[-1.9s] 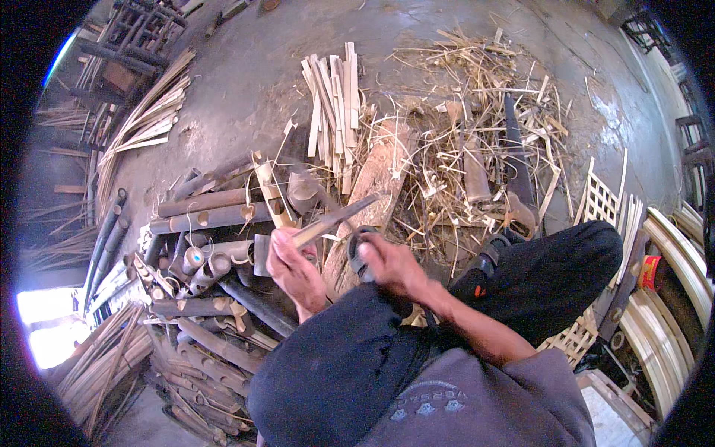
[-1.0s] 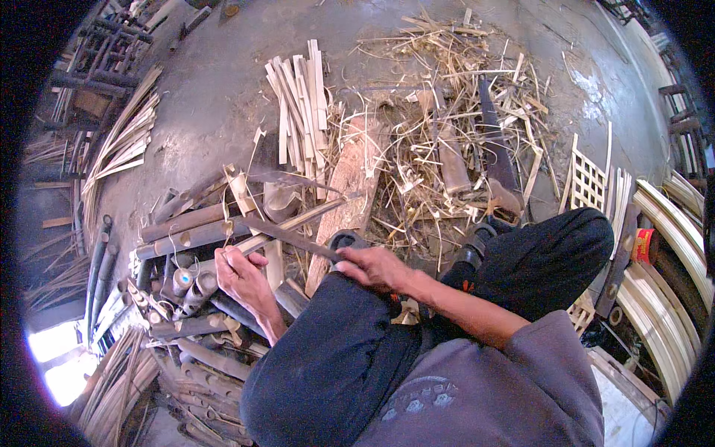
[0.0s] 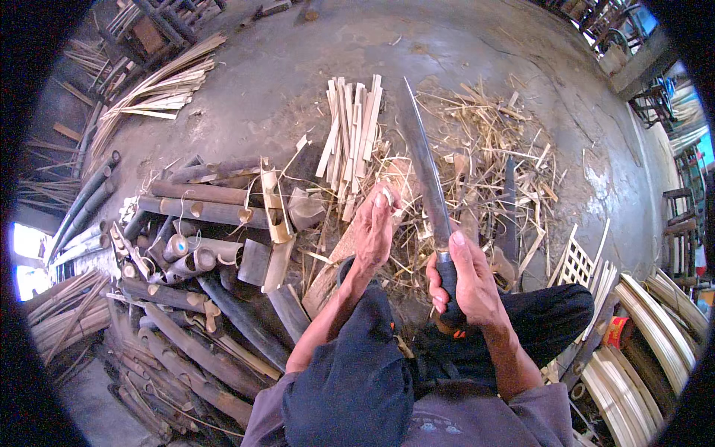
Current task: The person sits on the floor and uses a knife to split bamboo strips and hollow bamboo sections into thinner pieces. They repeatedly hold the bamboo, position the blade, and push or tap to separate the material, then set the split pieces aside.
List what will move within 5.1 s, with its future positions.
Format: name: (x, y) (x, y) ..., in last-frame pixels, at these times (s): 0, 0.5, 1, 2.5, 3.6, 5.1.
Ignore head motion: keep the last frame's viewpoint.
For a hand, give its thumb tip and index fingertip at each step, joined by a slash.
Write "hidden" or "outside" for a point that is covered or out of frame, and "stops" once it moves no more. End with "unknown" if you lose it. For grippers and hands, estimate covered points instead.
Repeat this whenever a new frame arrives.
long knife with black handle: (433, 201) (448, 199) (443, 208) (426, 200) (394, 192) (464, 190)
bamboo strip with dark outer skin: (389, 197) (404, 198) (426, 222) (423, 225) (373, 213) (456, 207)
left hand: (380, 197)/(398, 203) (394, 199)/(413, 194) (415, 219)/(424, 228) (415, 221)/(425, 228) (364, 212)/(367, 196) (486, 182)/(482, 173)
right hand: (454, 234)/(431, 239) (462, 243)/(446, 237) (466, 240)/(445, 268) (448, 260)/(436, 233) (417, 244)/(407, 215) (458, 210)/(459, 219)

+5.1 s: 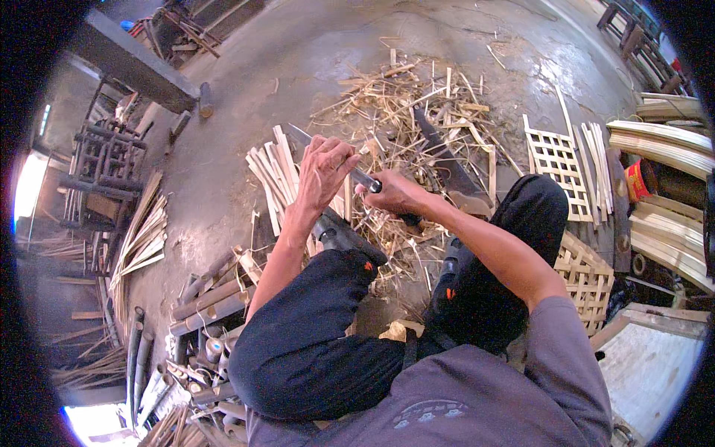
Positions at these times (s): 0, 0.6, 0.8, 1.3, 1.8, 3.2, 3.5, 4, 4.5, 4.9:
long knife with black handle: (357, 175) (373, 188) (358, 198) (324, 191) (338, 181) (354, 248) (336, 228) (358, 251) (340, 233) (366, 253)
bamboo strip with dark outer skin: (347, 197) (350, 198) (347, 198) (325, 221) (296, 211) (296, 230) (295, 227) (295, 228) (286, 234) (293, 230)
pale split bamboo strip: hidden (362, 150) (353, 150) (328, 178) stops
left hand: (357, 159)/(349, 155) (354, 161)/(346, 161) (349, 162)/(339, 164) (305, 180)/(296, 166) (280, 193)/(272, 180) (268, 216)/(263, 207) (269, 214)/(263, 206) (266, 214)/(262, 206) (257, 223)/(254, 220) (261, 217)/(255, 212)
right hand: (361, 195)/(374, 200) (373, 201)/(382, 199) (367, 215)/(375, 215) (326, 213)/(330, 214) (344, 201)/(341, 200) (364, 262)/(371, 256) (352, 251)/(362, 253) (372, 268)/(382, 264) (358, 255)/(370, 258) (377, 268)/(389, 267)

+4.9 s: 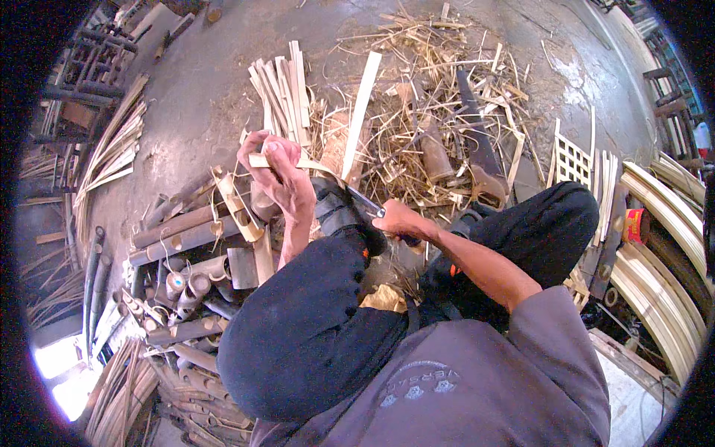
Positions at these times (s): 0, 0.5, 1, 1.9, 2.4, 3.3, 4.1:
long knife with black handle: (366, 203) (356, 191) (368, 201) (349, 209) (350, 216) (351, 224) (348, 215)
bamboo strip with dark outer skin: (308, 165) (331, 150) (332, 97) (293, 189) (276, 213) (292, 233) (279, 243)
pale split bamboo strip: (361, 112) (361, 112) (345, 98) (268, 184) (299, 186) (315, 201) (297, 217)
left hand: (271, 141)/(263, 133) (332, 94)/(323, 67) (350, 91)/(349, 89) (255, 161)/(258, 148) (281, 192)/(256, 163) (319, 202)/(306, 188) (300, 204)/(291, 208)
right hand: (376, 223)/(388, 224) (370, 216)/(379, 210) (380, 215)/(389, 212) (360, 231)/(369, 234) (358, 232)/(366, 232) (358, 235)/(362, 231) (362, 239)/(368, 238)

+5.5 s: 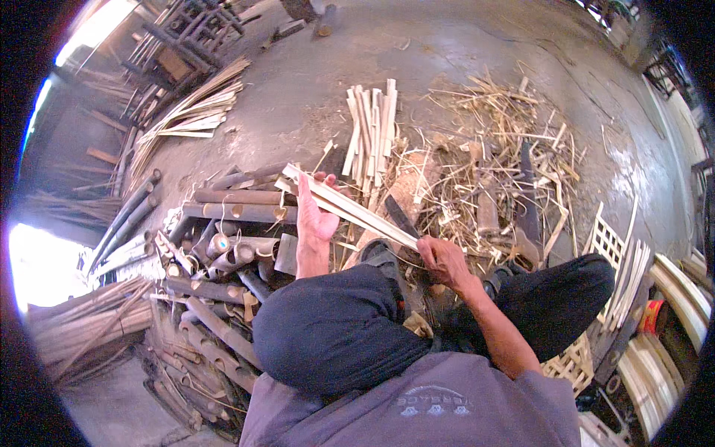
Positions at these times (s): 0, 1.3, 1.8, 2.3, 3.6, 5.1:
bamboo strip with dark outer skin: (349, 215) (351, 219) (353, 226) (361, 197) (365, 243) hidden
pale split bamboo strip: (351, 206) (351, 214) (355, 222) (361, 197) (365, 243) hidden
left hand: (299, 173)/(320, 174) (295, 190)/(313, 184) (290, 181)/(317, 183) (309, 183)/(332, 183) (345, 179)/(353, 185) (397, 262)/(401, 267)
right hand: (419, 247)/(424, 248) (409, 259)/(408, 242) (405, 266)/(407, 273) (417, 243)/(416, 253) (392, 274)/(390, 286) (461, 212)/(467, 215)

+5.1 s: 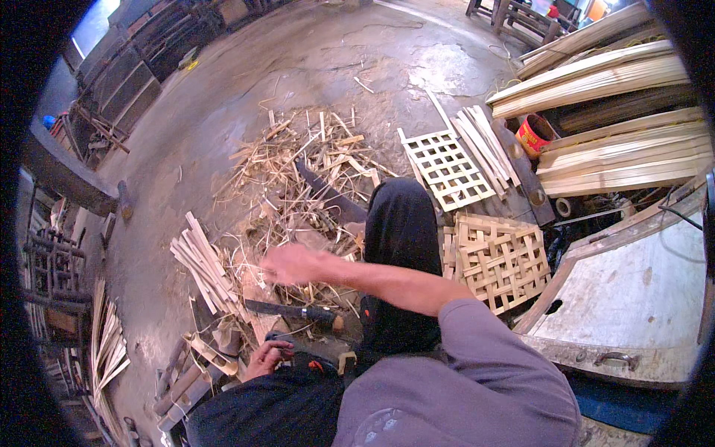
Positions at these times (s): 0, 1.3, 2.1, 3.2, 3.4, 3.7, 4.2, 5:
long knife with black handle: (296, 313) (290, 307) (279, 314) (263, 321) (264, 320) (238, 339) stops
hollow brown bamboo tube: (179, 388) (179, 388) (181, 397) (156, 387) (136, 385) (135, 351) (196, 324) (233, 338)
left hand: (272, 346)/(282, 344) (272, 346)/(273, 346) (200, 359)/(203, 368) (158, 386)/(137, 384) (136, 382)/(118, 383) (129, 359)/(114, 354) (148, 338)/(150, 323) (179, 357)/(185, 350)
right hand: (269, 276)/(278, 271) (342, 311)/(339, 294) (341, 315)/(342, 297) (335, 319)/(341, 300) (333, 308)/(342, 294) (291, 312)/(293, 301) (279, 335)/(262, 301) (274, 296)/(277, 302)

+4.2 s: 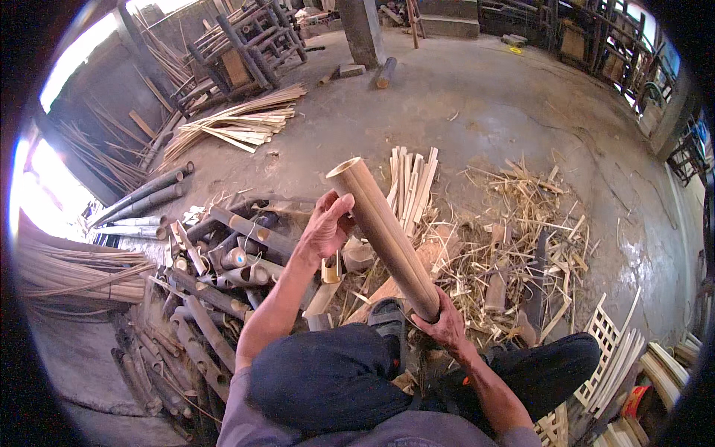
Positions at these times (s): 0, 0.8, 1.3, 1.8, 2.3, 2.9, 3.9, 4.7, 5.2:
hollow brown bamboo tube: (388, 239) (380, 268) (351, 235) (365, 235) (357, 248) (379, 269) (368, 248) (378, 256) (381, 261)
left hand: (349, 200)/(358, 189) (321, 220)/(330, 221) (345, 219)/(327, 204) (385, 238)/(352, 205) (303, 213)/(295, 212) (318, 247)/(326, 241) (397, 257)/(368, 233) (408, 267)/(379, 241) (410, 273)/(383, 245)
right hand: (415, 319)/(436, 286) (446, 293)/(437, 295) (445, 314)/(447, 315) (439, 330)/(441, 326) (452, 295)/(449, 294) (464, 291)/(454, 296) (440, 324)/(442, 326) stops

